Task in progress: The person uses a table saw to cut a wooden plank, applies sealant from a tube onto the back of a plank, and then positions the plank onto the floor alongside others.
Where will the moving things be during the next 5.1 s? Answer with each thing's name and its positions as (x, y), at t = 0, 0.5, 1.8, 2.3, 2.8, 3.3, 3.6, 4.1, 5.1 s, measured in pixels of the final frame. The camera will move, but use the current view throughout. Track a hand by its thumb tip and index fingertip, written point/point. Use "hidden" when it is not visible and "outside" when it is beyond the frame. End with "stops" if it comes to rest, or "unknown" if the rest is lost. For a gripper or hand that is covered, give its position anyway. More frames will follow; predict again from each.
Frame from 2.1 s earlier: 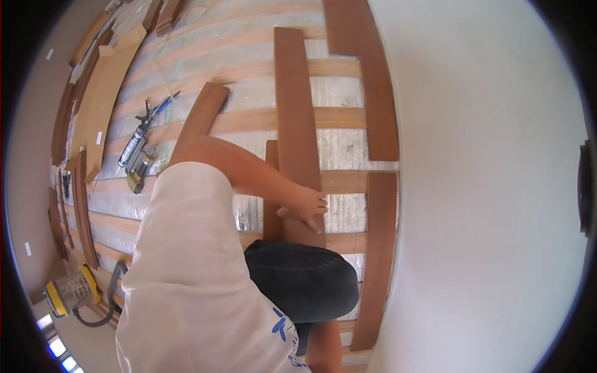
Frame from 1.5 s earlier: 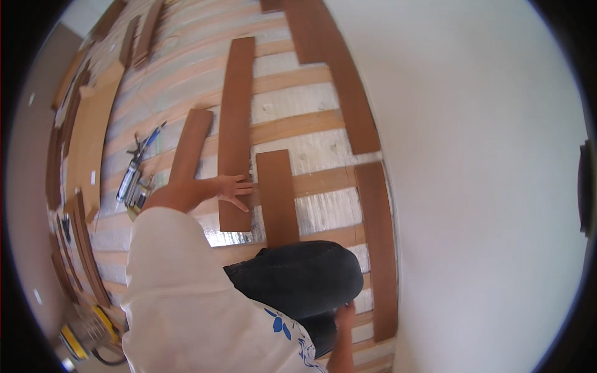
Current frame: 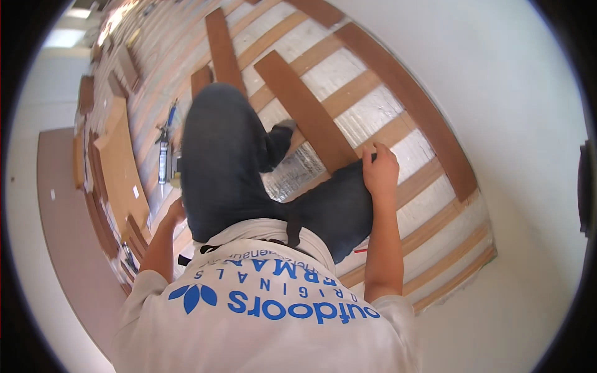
caulking gun with sealant tube: (163, 154) (163, 154) (172, 150) (147, 143) (183, 44) (319, 70) (354, 83) (397, 87) outside
brown floor plank with pale grooved underside: (417, 101) (417, 101) (417, 101) (417, 101) (417, 101) (417, 101) (417, 101) (414, 93) (444, 78)
left hand: (205, 202)/(204, 194) (224, 199)/(223, 194) (182, 174)/(180, 169) (161, 167)/(154, 162) (208, 52)/(205, 40) (353, 73)/(368, 73) (376, 59)/(378, 60) (378, 59)/(376, 60) (378, 8)/(405, 22)
right hand: (373, 152)/(382, 148) (371, 148)/(382, 144) (355, 95)/(358, 89) (366, 102)/(368, 94) (336, 37)/(324, 8) (348, 165)/(358, 136) (344, 182)/(374, 163) (331, 176)/(384, 159) (77, 178)/(136, 47)

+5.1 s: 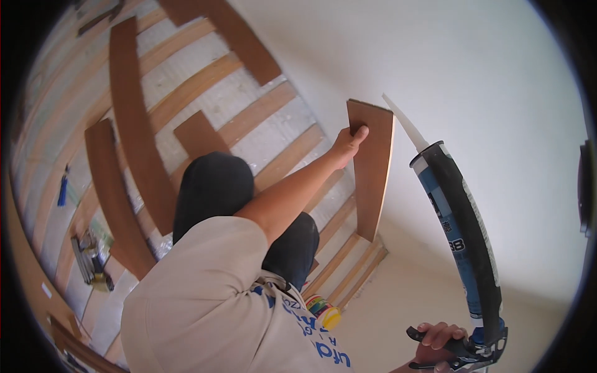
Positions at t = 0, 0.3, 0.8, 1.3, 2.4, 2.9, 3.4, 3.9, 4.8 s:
caulking gun with sealant tube: (471, 256) (489, 287) (491, 288) (485, 285) (499, 311) (502, 297) (493, 287) (501, 298) hidden
brown floor plank with pale grooved underside: (371, 168) (398, 188) (402, 204) (402, 204) (406, 204) (403, 197) (406, 205) stops
left hand: (365, 123)/(366, 126) (410, 166)/(412, 148) (418, 188)/(427, 164) (418, 190)/(425, 170) (420, 192)/(425, 175) (419, 181)/(423, 163) (419, 192)/(422, 172) stops
right hand: (434, 368)/(454, 329) outside/(460, 364) outside/(469, 367) outside/(460, 368) outside/(474, 371) outside/(478, 371) (470, 371)/(452, 360) outside/(486, 367) unknown

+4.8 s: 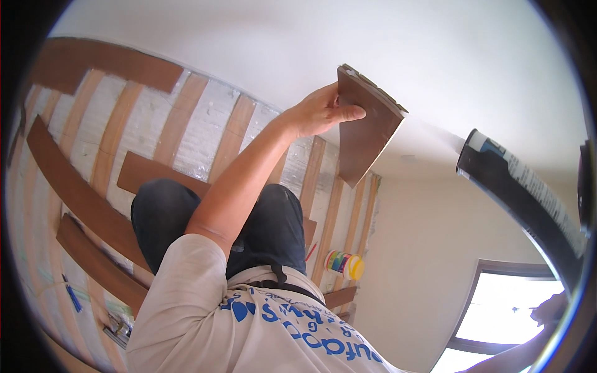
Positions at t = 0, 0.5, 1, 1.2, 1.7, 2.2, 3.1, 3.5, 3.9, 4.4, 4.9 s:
caulking gun with sealant tube: hidden hidden (489, 239) (403, 247) (345, 237) (343, 242) (326, 238) stops
brown floor plank with pale grooved underside: (365, 129) (368, 133) (339, 115) (341, 110) (343, 133) (350, 133) (378, 123) (387, 125) stops
left hand: (366, 113)/(363, 95) (365, 120)/(364, 102) (312, 75)/(315, 73) (311, 70)/(316, 69) (320, 89)/(311, 77) (328, 99)/(325, 93) (360, 154)/(364, 128) (365, 154)/(371, 132) (372, 157)/(370, 132) stops

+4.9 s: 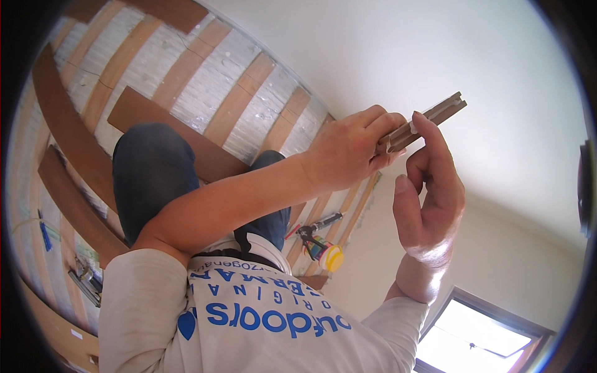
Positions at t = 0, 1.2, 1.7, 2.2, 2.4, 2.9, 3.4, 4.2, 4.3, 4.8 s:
brown floor plank with pale grooved underside: (423, 124) (418, 125) (419, 127) (427, 141) (424, 135) (426, 129) (427, 128) (425, 127) (424, 128) (373, 122)
left hand: (396, 153)/(399, 123) (399, 153)/(396, 123) (400, 153)/(398, 124) (401, 166)/(404, 139) (398, 161)/(400, 135) (401, 157)/(405, 129) (400, 154)/(403, 125) (402, 154)/(402, 128) (404, 156)/(403, 126) (364, 117)/(369, 99)
right hand: (409, 186)/(415, 119) (441, 190)/(428, 115) (434, 181)/(424, 113) (466, 170)/(433, 110) (476, 165)/(475, 92) (390, 179)/(400, 154) (409, 178)/(388, 149) (438, 164)/(420, 108) (444, 164)/(425, 105) (452, 192)/(452, 94)

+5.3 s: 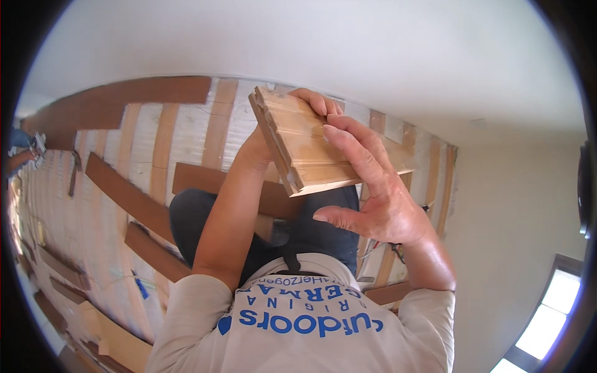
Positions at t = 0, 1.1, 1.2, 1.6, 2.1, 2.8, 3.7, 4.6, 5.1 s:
brown floor plank with pale grooved underside: (322, 145) (327, 155) (326, 154) (328, 153) (328, 144) (314, 108) (295, 117) (293, 104) (288, 103)
left hand: (302, 122)/(315, 112) (265, 114)/(298, 121) (263, 112)/(296, 119) (266, 117)/(304, 124) (274, 134)/(284, 111) (257, 101)/(260, 100) (225, 107)/(227, 110) (225, 105)/(216, 112) (226, 104)/(217, 110)
right hand: (322, 214)/(324, 130) (377, 175)/(381, 150) (380, 173)/(381, 151) (395, 170)/(396, 160) (354, 184)/(362, 180) (331, 184)/(337, 168) (381, 138)/(370, 132) (372, 128)/(363, 124) (372, 128)/(364, 126)

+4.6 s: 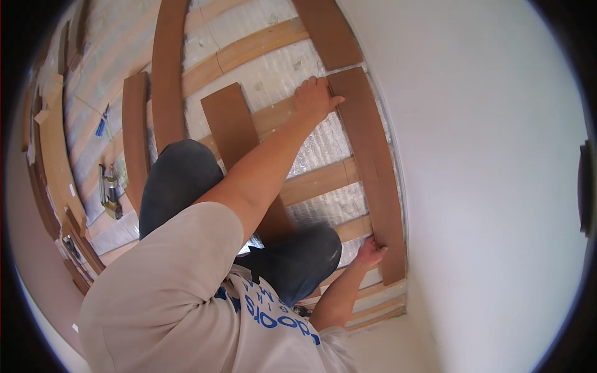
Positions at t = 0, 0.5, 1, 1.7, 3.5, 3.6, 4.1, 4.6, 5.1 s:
brown floor plank with pale grooved underside: (377, 168) (376, 162) (377, 160) (379, 159) (378, 158) (377, 158) (369, 139) stops
left hand: (340, 96)/(325, 88) (341, 97)/(327, 88) (342, 98)/(329, 89) (343, 97)/(332, 90) (341, 97)/(331, 98) stops
right hand: (389, 247)/(388, 236) (389, 249)/(387, 239) (391, 250)/(387, 241) (393, 249)/(389, 241) (392, 246)/(384, 239) (392, 246)/(382, 240) (384, 215)/(386, 212) (363, 160)/(364, 149) (362, 158)/(363, 146)

